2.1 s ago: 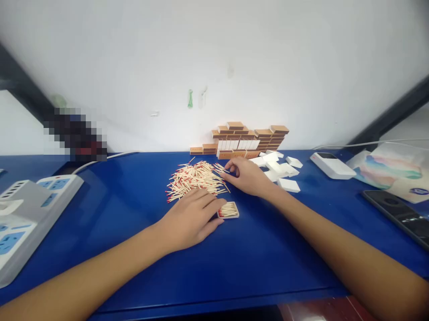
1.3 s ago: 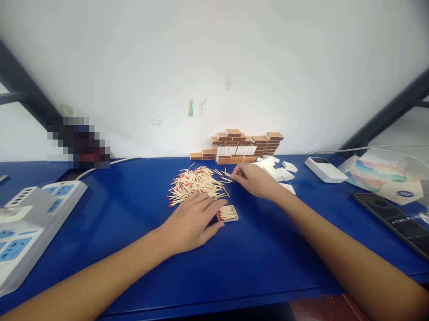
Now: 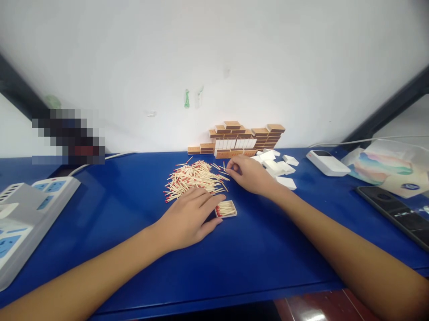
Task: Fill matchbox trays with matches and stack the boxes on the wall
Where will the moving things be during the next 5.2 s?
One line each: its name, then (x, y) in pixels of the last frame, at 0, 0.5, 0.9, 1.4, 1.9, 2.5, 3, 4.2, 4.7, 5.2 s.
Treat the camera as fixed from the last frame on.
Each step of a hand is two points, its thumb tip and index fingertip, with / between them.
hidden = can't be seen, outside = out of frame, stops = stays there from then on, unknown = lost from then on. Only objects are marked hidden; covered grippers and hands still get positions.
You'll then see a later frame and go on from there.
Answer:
matchbox tray filled with matches: (227, 210) (227, 210) (227, 210) (227, 210) (227, 210) (226, 210) (218, 196) (214, 192) (214, 187) (212, 180)
small bunch of red-tipped matches: (226, 170) (222, 172) (221, 170) (227, 170) (221, 173) (223, 176) (226, 176) (227, 175) (222, 170) (214, 179)
left hand: (222, 220)/(226, 201) (222, 221)/(225, 201) (222, 221)/(226, 202) (221, 221)/(226, 202) (221, 220)/(226, 202) (221, 220)/(226, 200) (214, 204)/(218, 180) (209, 198)/(211, 173) (209, 193)/(207, 167) (206, 186)/(201, 162)
right hand: (229, 171)/(230, 173) (223, 169)/(225, 174) (220, 168)/(227, 172) (227, 170)/(234, 177) (220, 175)/(226, 180) (229, 177)/(232, 181) (231, 177)/(234, 181) (229, 174)/(231, 177) (226, 169)/(231, 174) (219, 178)/(222, 184)

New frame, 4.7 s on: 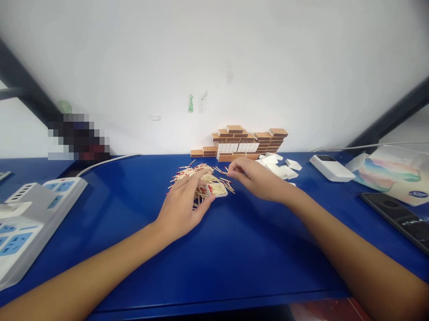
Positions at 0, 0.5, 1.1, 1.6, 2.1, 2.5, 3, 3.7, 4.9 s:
matchbox tray filled with matches: (217, 190) (215, 183) (214, 181) (214, 183) stops
small bunch of red-tipped matches: (225, 173) (217, 181) hidden hidden hidden hidden hidden hidden hidden
red-tipped match: hidden hidden hidden (228, 170) (245, 180) (245, 180) (245, 180) (243, 181) (230, 183)
left hand: (211, 196)/(210, 170) (209, 189)/(203, 165) (207, 188)/(202, 165) (208, 189)/(202, 168) (209, 190)/(205, 169) stops
right hand: (229, 172)/(233, 177) (221, 181)/(224, 187) (225, 179)/(228, 180) (228, 168)/(232, 174) (239, 166)/(233, 167) (241, 160)/(244, 164) (246, 179)/(250, 179) (245, 180)/(248, 182) (230, 184)/(235, 189)

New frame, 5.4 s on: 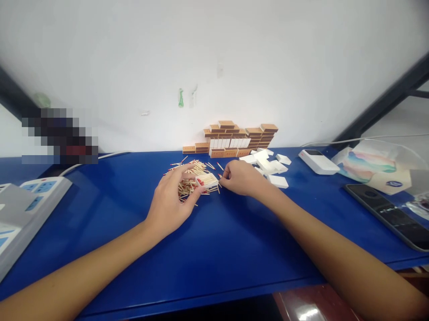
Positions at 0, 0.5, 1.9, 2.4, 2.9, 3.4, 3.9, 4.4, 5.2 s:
red-tipped match: (220, 166) (220, 166) (220, 166) (219, 160) (209, 170) (208, 172) hidden hidden hidden
right hand: (222, 180)/(226, 184) (223, 177)/(227, 181) (220, 166)/(226, 169) (220, 160)/(223, 166) (215, 168)/(218, 172) (212, 172)/(212, 176) (218, 163)/(210, 166) (217, 167)/(220, 169) (211, 166)/(214, 171)

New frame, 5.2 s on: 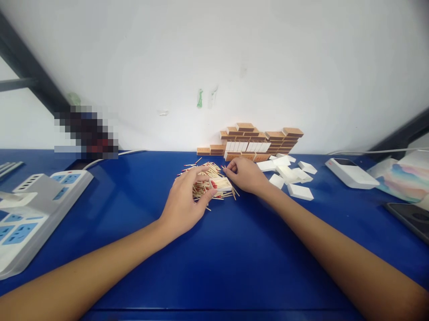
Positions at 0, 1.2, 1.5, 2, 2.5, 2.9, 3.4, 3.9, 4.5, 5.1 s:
matchbox tray filled with matches: (221, 185) (221, 184) (220, 183) (224, 181) (222, 180) (222, 182) (212, 166) (211, 164) (209, 166) (209, 189)
brown matchbox sleeve: (292, 131) (292, 131) (292, 131) (292, 131) (292, 131) (290, 130) (277, 128) (232, 160) (227, 159) (216, 181)
left hand: (213, 190)/(210, 170) (213, 190)/(210, 169) (212, 189)/(209, 168) (214, 187)/(212, 169) (213, 186)/(212, 165) (213, 186)/(212, 165) (204, 174)/(198, 154) (202, 173)/(202, 158) (205, 174)/(196, 151) (217, 193)/(216, 174)
right hand: (225, 170)/(228, 175) (223, 180)/(224, 184) (224, 180)/(224, 182) (266, 142)/(267, 148) (295, 135)/(295, 140) (294, 129)/(297, 137) (281, 126)/(284, 139) (240, 158)/(248, 171) (242, 156)/(228, 145) (220, 178)/(207, 165)

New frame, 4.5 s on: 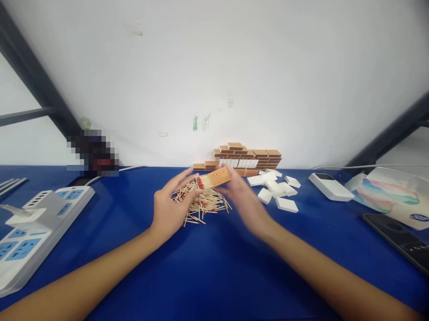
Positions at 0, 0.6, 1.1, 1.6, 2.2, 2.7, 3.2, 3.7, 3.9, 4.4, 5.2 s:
matchbox tray filled with matches: (204, 182) (204, 203) hidden hidden hidden hidden hidden hidden hidden hidden hidden
brown matchbox sleeve: (219, 177) (210, 196) (196, 164) stops
white matchbox tray: hidden hidden hidden hidden (254, 198) (257, 197) (220, 238) (217, 235) (217, 232) (207, 202) (207, 200)
few red-tipped matches: hidden hidden hidden hidden hidden hidden hidden hidden (209, 183) (221, 188) (216, 202)
left hand: (200, 189)/(192, 169) (212, 207)/(210, 189) (193, 165)/(191, 163) (192, 162)/(188, 157) (195, 196)/(197, 195) (202, 205)/(202, 204) (219, 248)/(216, 216) (217, 248)/(211, 229) (218, 244)/(210, 227) (208, 210)/(202, 199) (209, 209)/(203, 196)
right hand: (231, 174)/(220, 163) (213, 193)/(202, 180) (245, 162)/(246, 163) (264, 191)/(264, 181) (253, 208)/(254, 198) (253, 202)/(255, 192) (221, 231)/(225, 221) (206, 188)/(212, 190) (209, 187)/(215, 190) (224, 189)/(226, 194) (219, 205)/(218, 201)

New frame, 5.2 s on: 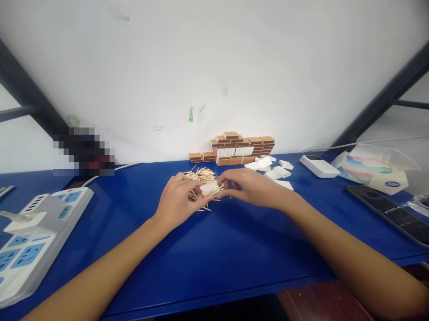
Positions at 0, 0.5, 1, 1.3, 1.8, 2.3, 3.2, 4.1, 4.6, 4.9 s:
white matchbox tray: (210, 188) (209, 187) (209, 186) (209, 186) (209, 191) (212, 195) (214, 196) (210, 189) stops
left hand: (212, 196)/(205, 185) (213, 196)/(205, 185) (212, 196)/(204, 183) (210, 195)/(204, 184) (214, 202)/(207, 188) (216, 206)/(209, 189) (217, 207)/(211, 191) (213, 197)/(204, 186) stops
right hand: (222, 191)/(221, 188) (217, 189)/(217, 190) (220, 187)/(221, 188) (219, 187)/(221, 190) (216, 191)/(214, 193) (217, 193)/(218, 196) (218, 191)/(216, 193) (232, 188)/(237, 192) (233, 188)/(237, 189) (233, 180)/(224, 173)

